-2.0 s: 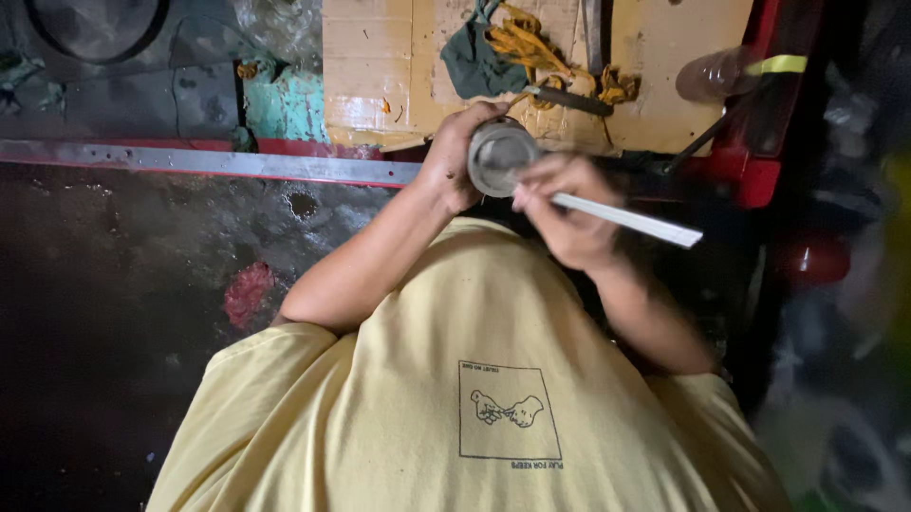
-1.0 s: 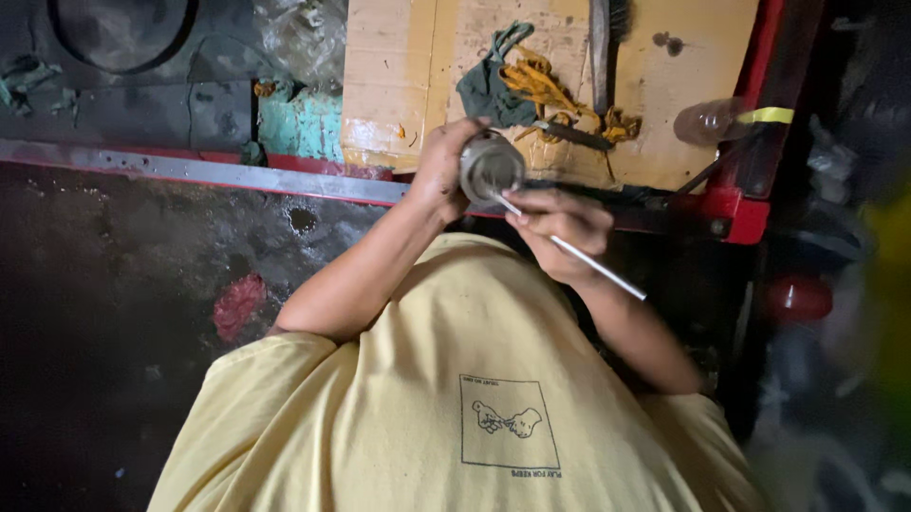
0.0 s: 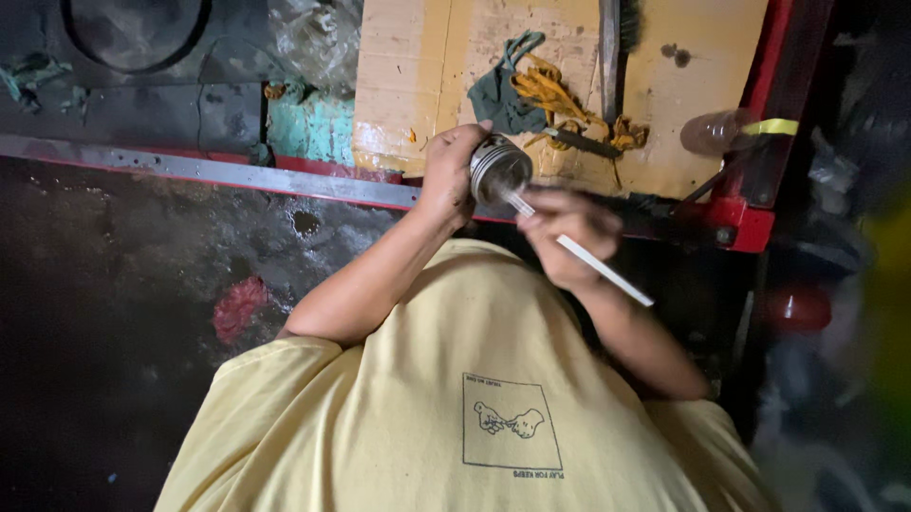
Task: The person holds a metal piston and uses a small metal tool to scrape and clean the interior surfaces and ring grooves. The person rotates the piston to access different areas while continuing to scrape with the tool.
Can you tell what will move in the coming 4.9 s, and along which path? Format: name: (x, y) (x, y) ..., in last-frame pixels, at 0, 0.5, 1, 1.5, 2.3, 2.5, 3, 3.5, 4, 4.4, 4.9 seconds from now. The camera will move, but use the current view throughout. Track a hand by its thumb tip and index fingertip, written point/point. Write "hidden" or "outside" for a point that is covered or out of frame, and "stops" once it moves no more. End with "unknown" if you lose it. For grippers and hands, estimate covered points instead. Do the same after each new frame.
metal piston: (498, 169) (528, 193) (522, 214) (496, 235) (491, 298) (465, 292) (439, 299) (406, 287) (398, 262) (463, 268) (474, 273)
thin white-handled paintbrush: (575, 247) (695, 220) (643, 305) (581, 394) (631, 426) (603, 360) (598, 332) stops
dark-handled metal scraper: (574, 139) (574, 139) (574, 139) (574, 139) (574, 139) (574, 139) (489, 334) (468, 322) (487, 312) (598, 352) (627, 337)
dark green rag: (504, 104) (504, 104) (504, 104) (504, 104) (504, 104) (504, 104) (504, 104) (410, 279) (446, 272) (574, 280) (580, 241)
left hand: (483, 121)/(480, 151) (493, 146)/(497, 186) (491, 185)/(495, 203) (453, 216)/(465, 231) (462, 269)/(465, 291) (452, 254)/(453, 284) (451, 306)/(433, 297) (416, 316)/(399, 305) (413, 285)/(388, 216) (459, 286)/(453, 220) (490, 300)/(487, 245)
right hand: (524, 214)/(545, 221) (647, 210)/(641, 197) (599, 250)/(583, 243) (559, 288)/(545, 284) (617, 324)/(605, 314) (608, 290)/(596, 274) (526, 277)/(536, 268) (522, 288)/(525, 278) (537, 265)/(545, 256) (606, 282)/(611, 276) (649, 287)/(657, 274)

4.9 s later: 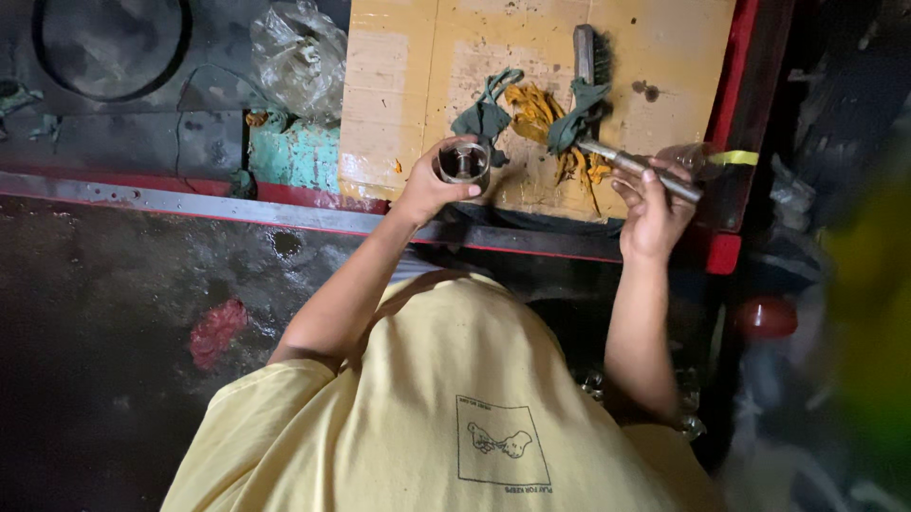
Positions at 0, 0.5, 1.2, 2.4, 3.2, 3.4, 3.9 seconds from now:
metal piston: (463, 165) (483, 178) (530, 195) (533, 225) (504, 201) (499, 193) (493, 176)
dark-handled metal scraper: (638, 168) (647, 207) (653, 213) (551, 272) (478, 218) (468, 203) (458, 189)
dark green rag: (576, 117) (557, 121) stops
left hand: (480, 192)/(476, 136) (498, 219)/(493, 147) (532, 233)/(541, 165) (527, 190)/(554, 205) (508, 172)/(525, 185) (503, 162)/(520, 175) (495, 144)/(512, 159)
right hand: (646, 175)/(654, 161) (640, 220)/(663, 199) (653, 229)/(676, 205) (572, 290)/(595, 287) (508, 237)/(519, 234) (500, 227)/(512, 225) (494, 217)/(503, 213)

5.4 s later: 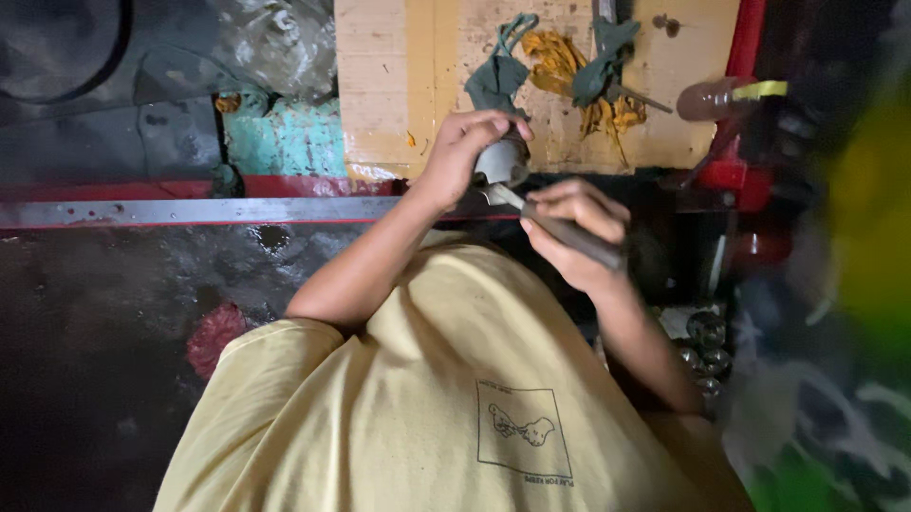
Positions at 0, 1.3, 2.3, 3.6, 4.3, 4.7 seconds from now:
metal piston: (501, 162) (489, 158) (475, 157) (498, 168) (497, 166) (493, 157)
dark-handled metal scraper: (561, 229) (541, 227) (530, 234) (552, 234) (546, 231) (550, 223)
left hand: (496, 121)/(520, 135) (488, 118)/(512, 131) (475, 123)/(498, 132) (489, 133)/(513, 141) (493, 130)/(516, 139) (485, 123)/(511, 134)
right hand: (525, 217)/(549, 214) (509, 214)/(522, 207) (501, 218)/(516, 213) (521, 221)/(539, 219) (516, 216)/(534, 216) (517, 210)/(536, 206)

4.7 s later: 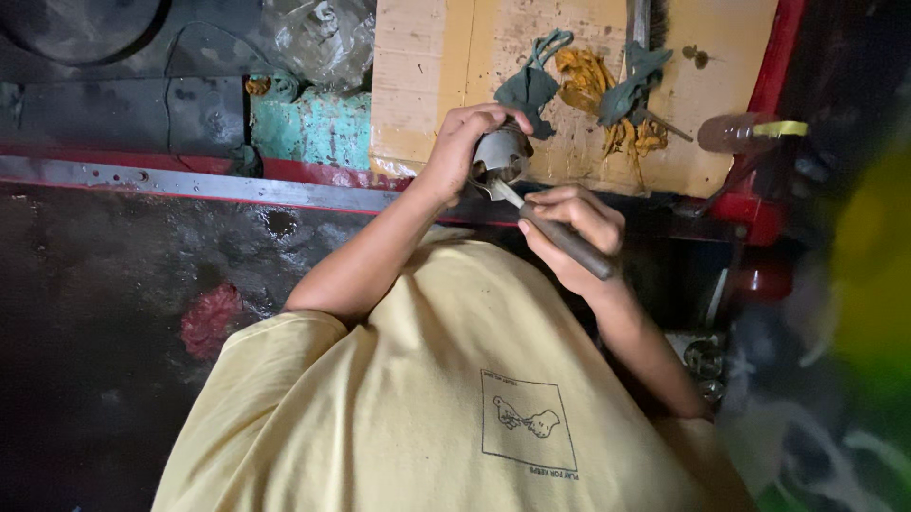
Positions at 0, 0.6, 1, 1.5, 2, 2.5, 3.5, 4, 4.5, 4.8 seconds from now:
dark-handled metal scraper: (555, 230) (564, 225) (561, 221) (554, 230) (551, 222) (585, 218) (570, 214) (564, 224) (553, 218) (546, 223)
left hand: (497, 117)/(523, 132) (500, 107)/(528, 120) (502, 107)/(529, 121) (499, 105)/(524, 118) (490, 105)/(515, 117) (494, 115)/(524, 129) (496, 129)/(523, 139) (491, 123)/(518, 133) (483, 121)/(511, 129) (477, 119)/(506, 126)
right hand: (521, 213)/(542, 210) (528, 210)/(548, 207) (531, 207)/(546, 205) (524, 208)/(541, 208) (523, 211)/(544, 211) (547, 211)/(571, 204) (531, 196)/(554, 199) (525, 200)/(551, 204) (517, 196)/(543, 200) (512, 197)/(538, 201)

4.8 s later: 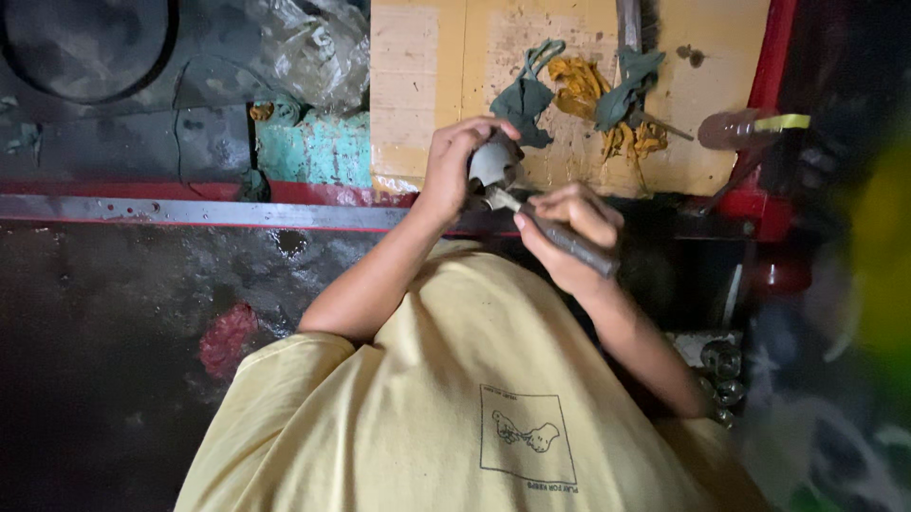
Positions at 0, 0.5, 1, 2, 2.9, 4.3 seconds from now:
metal piston: (494, 164) (506, 171) (507, 174) (517, 179) (511, 187) (499, 176)
left hand: (481, 131)/(511, 137) (486, 132)/(515, 141) (496, 140)/(525, 150) (509, 143)/(534, 154) (499, 145)/(526, 157) (495, 130)/(528, 153)
right hand: (521, 210)/(548, 213) (522, 206)/(550, 209) (530, 215)/(559, 218) (539, 219)/(565, 224) (531, 228)/(553, 231) (515, 222)/(538, 225)

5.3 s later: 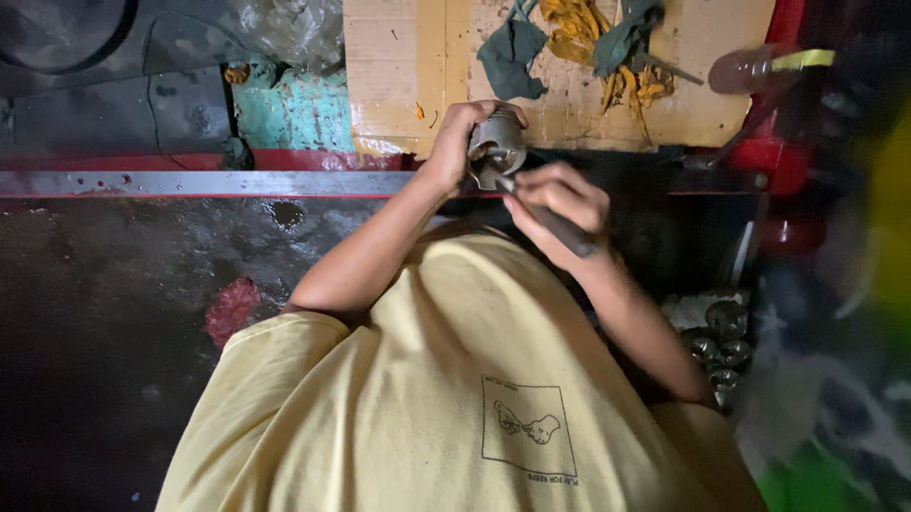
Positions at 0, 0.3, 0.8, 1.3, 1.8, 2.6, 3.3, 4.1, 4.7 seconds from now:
metal piston: (497, 146) (490, 146) (474, 140) (473, 152) (481, 166) (479, 172) (469, 151) (480, 136) (493, 120)
dark-handled metal scraper: (547, 218) (537, 218) (521, 195) (517, 189) (513, 205) (520, 208) (527, 183) (532, 154) (542, 141)
left hand: (482, 106)/(516, 122) (479, 110)/(510, 125) (467, 99)/(501, 118) (470, 111)/(503, 125) (485, 128)/(510, 146) (477, 132)/(505, 147) (465, 106)/(496, 116) (475, 94)/(506, 100) (486, 76)/(515, 80)
right hand: (507, 194)/(530, 201) (501, 198)/(520, 200) (488, 179)/(504, 180) (475, 171)/(493, 170) (485, 191)/(499, 193) (481, 187)/(496, 187) (465, 160)/(486, 156) (477, 142)/(498, 133) (491, 129)/(511, 124)

